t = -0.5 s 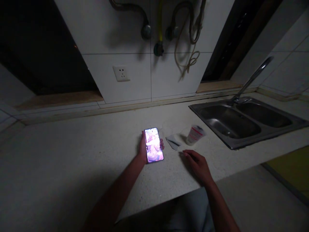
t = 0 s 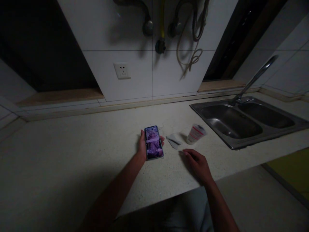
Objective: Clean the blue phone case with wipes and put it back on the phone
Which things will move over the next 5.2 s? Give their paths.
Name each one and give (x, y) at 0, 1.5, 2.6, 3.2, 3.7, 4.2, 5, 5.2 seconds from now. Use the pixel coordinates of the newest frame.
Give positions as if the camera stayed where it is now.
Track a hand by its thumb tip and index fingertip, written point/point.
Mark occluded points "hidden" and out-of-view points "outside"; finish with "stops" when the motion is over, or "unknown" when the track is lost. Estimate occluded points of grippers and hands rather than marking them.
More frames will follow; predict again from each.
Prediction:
white smartphone with black screen: (154, 142) (159, 149) (159, 150) (157, 144) (159, 148) (156, 152) (150, 142) (148, 143)
blue phone case: (154, 144) (171, 168) (171, 170) (173, 170) (177, 172) (163, 168) (201, 173) (194, 173)
left hand: (142, 131)/(157, 132) (150, 133)/(154, 139) (155, 133)/(152, 133) (165, 144)/(157, 136) (164, 149)/(161, 138) (157, 150)/(159, 141) (159, 143)/(148, 134) (156, 145)/(144, 135)
right hand: (185, 153)/(182, 152) (168, 156)/(163, 153) (166, 157)/(164, 156) (163, 153)/(159, 150) (167, 159)/(161, 152) (164, 153)/(162, 150) (185, 146)/(179, 145) (180, 151)/(178, 148)

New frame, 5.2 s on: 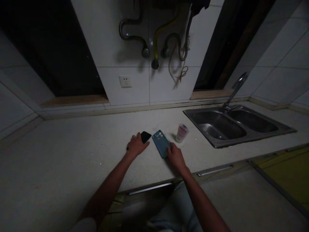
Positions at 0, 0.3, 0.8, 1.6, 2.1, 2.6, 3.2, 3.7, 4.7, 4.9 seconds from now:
blue phone case: (162, 144) (158, 147) (154, 144) stops
white wipe: (164, 139) (164, 139) (163, 139) (164, 141) (163, 138) (164, 141) (164, 144) (165, 145) stops
white and pink squeeze tube: (182, 133) (182, 133) (182, 133) (182, 133) (182, 132) (172, 138) (171, 140) (176, 139) (177, 140) (178, 141)
left hand: (149, 142)/(140, 134) (146, 139)/(138, 134) (147, 139)/(138, 138) (168, 137)/(164, 141) (163, 139)/(164, 141) (163, 136)/(165, 138) (171, 151)/(170, 146) (167, 144)/(168, 142) (165, 142)/(169, 142) (164, 140)/(169, 142)
right hand: (168, 146)/(168, 145) (164, 151)/(166, 152) (167, 141)/(167, 143) (168, 142)/(166, 140) (178, 134)/(181, 132) (173, 139)/(173, 138) (174, 137)/(172, 141) (182, 133)/(179, 132) (174, 140)/(175, 137) (174, 140)/(175, 139)

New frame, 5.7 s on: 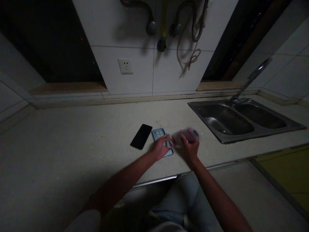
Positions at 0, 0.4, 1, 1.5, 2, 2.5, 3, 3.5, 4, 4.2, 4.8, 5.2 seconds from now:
white wipe: (169, 142) (170, 144) (169, 137) (167, 135) (173, 137) (177, 140) (177, 139) (181, 134) (160, 136) (160, 149) (167, 136) (160, 134)
white and pink squeeze tube: (186, 137) (189, 139) (195, 128) stops
left hand: (170, 136)/(168, 137) (172, 137)/(171, 139) (174, 136)/(173, 138) (171, 139)/(168, 132) (172, 141)/(168, 127) (159, 141)/(160, 131) (163, 134)/(166, 137) (161, 130)/(169, 130) (157, 128)/(166, 128) (157, 129)/(167, 130) (160, 129)/(170, 131) (159, 130)/(167, 131)
right hand: (181, 135)/(183, 134) (183, 139)/(185, 136) (189, 128)/(194, 126) (177, 138)/(179, 132) (178, 136)/(177, 139) (177, 137)/(178, 141) (174, 140)/(175, 141) (180, 133)/(179, 133) (160, 147)/(158, 150) (164, 160)/(158, 161) (172, 141)/(168, 140) (159, 138)/(158, 141)

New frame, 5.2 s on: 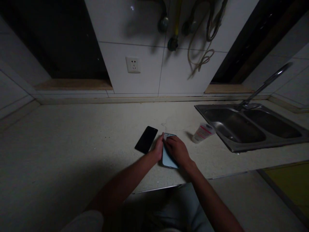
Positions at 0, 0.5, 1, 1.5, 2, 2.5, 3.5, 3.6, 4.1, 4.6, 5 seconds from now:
blue phone case: (168, 153) (171, 152) (170, 154) (170, 150) (168, 153) (168, 146) (168, 144) (168, 143) (170, 147) (168, 139) (171, 146)
white wipe: (167, 138) (173, 146) (167, 137) (173, 151) (167, 139) (168, 154) (180, 162) (185, 158) (172, 132) (162, 146) (176, 141)
right hand: (165, 142)/(164, 146) (177, 152)/(175, 153) (170, 142)/(164, 142) (177, 157)/(171, 158) (168, 144)/(162, 143) (163, 169)/(164, 158) (179, 160)/(178, 157) (185, 159)/(184, 155) (174, 136)/(169, 133) (164, 153)/(156, 152) (179, 145)/(172, 143)

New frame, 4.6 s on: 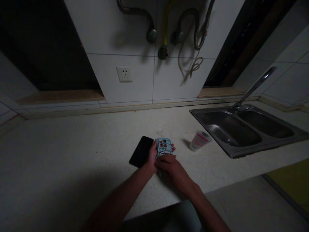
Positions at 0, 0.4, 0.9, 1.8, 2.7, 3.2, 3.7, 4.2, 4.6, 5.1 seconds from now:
white smartphone with black screen: (141, 151) (141, 151) (141, 151) (141, 151) (137, 155) (146, 156) (152, 149) (157, 152) (155, 154) (156, 151)
blue phone case: (165, 150) (168, 159) (167, 147) (169, 164) (166, 165) stops
white wipe: (158, 159) (173, 152) (155, 145) (173, 164) (173, 157) (173, 157) (175, 160) (173, 137) (154, 137) (153, 155)
left hand: (159, 140)/(169, 142) (162, 140)/(174, 143) (160, 143)/(170, 143) (165, 142)/(169, 142) (158, 144)/(156, 136) (155, 150)/(146, 146) (154, 136)/(157, 139) (148, 133)/(163, 139) (149, 132)/(163, 138) (150, 134)/(164, 139)
right hand: (161, 166)/(153, 166) (177, 156)/(170, 154) (157, 155)/(151, 153) (177, 165)/(172, 164) (174, 165)/(173, 159) (175, 164)/(173, 159) (176, 165)/(175, 161) (174, 142)/(173, 138) (157, 149)/(149, 146) (162, 165)/(153, 163)

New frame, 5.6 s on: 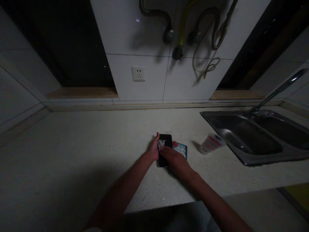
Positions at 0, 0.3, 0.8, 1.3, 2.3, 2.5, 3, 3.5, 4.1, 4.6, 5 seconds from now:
white smartphone with black screen: (165, 148) (166, 149) (165, 152) (166, 151) (166, 151) (165, 149) (160, 149) (157, 148) (167, 147) (165, 148) (166, 152)
white wipe: (162, 145) (165, 158) (164, 146) (170, 145) (175, 149) (170, 140) (166, 147) (177, 154) (178, 150) (179, 147) hidden
left hand: (159, 133)/(173, 139) (159, 133)/(173, 139) (159, 133)/(174, 139) (159, 133)/(174, 140) (159, 132)/(173, 138) (158, 133)/(170, 136) (155, 131)/(167, 137) (153, 131)/(162, 135) (158, 133)/(167, 132) (155, 131)/(165, 131) (157, 132)/(167, 132)
right hand: (166, 158)/(158, 154) (172, 167)/(165, 164) (172, 157)/(164, 155) (177, 154)/(169, 150) (182, 155)/(174, 155) (178, 142)/(173, 141) (171, 143)/(166, 142) (175, 139)/(169, 139) (171, 141)/(168, 134) (179, 134)/(180, 129) (165, 137)/(157, 132)

